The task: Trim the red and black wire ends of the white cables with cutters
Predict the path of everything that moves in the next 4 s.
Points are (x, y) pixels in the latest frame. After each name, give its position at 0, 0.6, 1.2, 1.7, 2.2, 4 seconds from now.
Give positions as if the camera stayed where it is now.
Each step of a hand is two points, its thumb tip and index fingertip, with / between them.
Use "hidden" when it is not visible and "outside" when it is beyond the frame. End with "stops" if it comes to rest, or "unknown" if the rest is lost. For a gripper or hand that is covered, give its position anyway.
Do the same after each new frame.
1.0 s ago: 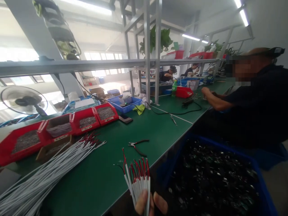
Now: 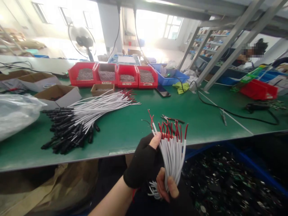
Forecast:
small bundle of white cables with red and black wire ends: (172, 155) (179, 160) (183, 160) (186, 156) (174, 154) (173, 157)
left hand: (162, 133)/(168, 144) (166, 138)/(172, 148) (163, 141)/(171, 148) (164, 151)/(172, 151) (164, 154)/(170, 156) (159, 151)/(169, 154)

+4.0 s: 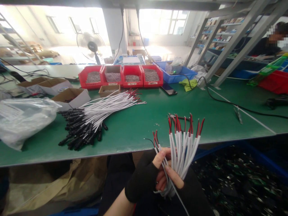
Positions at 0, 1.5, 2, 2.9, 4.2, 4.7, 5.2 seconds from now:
small bundle of white cables with red and black wire ends: (180, 156) (179, 157) (172, 160) (167, 160) hidden (157, 135) (159, 127)
right hand: (166, 166)/(163, 163) (165, 170)/(162, 166) (162, 170)/(161, 155) (158, 176)/(151, 176) unknown

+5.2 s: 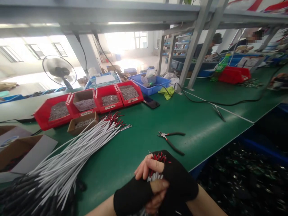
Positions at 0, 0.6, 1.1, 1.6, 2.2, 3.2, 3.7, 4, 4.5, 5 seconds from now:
small bundle of white cables with red and black wire ends: (156, 174) (143, 175) (142, 174) (140, 172) hidden (138, 176) (140, 177) (139, 177) (140, 178) (141, 179)
side cutters with black and orange handles: (170, 139) (170, 139) (170, 139) (170, 139) (168, 137) (163, 157) (166, 157) (169, 160) (166, 156) (166, 156)
left hand: (168, 181)/(159, 199) (151, 167)/(156, 185) (152, 165)/(150, 190) (152, 166)/(152, 183) unknown
right hand: (145, 161)/(145, 180) (159, 152)/(152, 155) (151, 161)/(156, 171) (151, 163)/(156, 170) (176, 144)/(169, 134) (151, 163)/(152, 169) (152, 164)/(156, 170) (156, 167)/(159, 175) (153, 166)/(156, 172) (152, 165)/(156, 173)

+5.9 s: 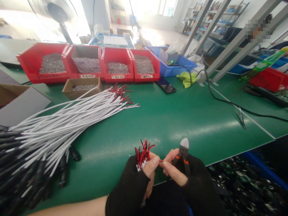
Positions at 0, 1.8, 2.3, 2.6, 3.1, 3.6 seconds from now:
side cutters with black and orange handles: (183, 154) (172, 174) (171, 173) (171, 172) (175, 168) (172, 172)
right hand: (162, 161)/(166, 168) (164, 176)/(164, 189) (165, 173)/(164, 189) (164, 171)/(165, 190) (167, 169)/(167, 185) (164, 173)/(165, 185)

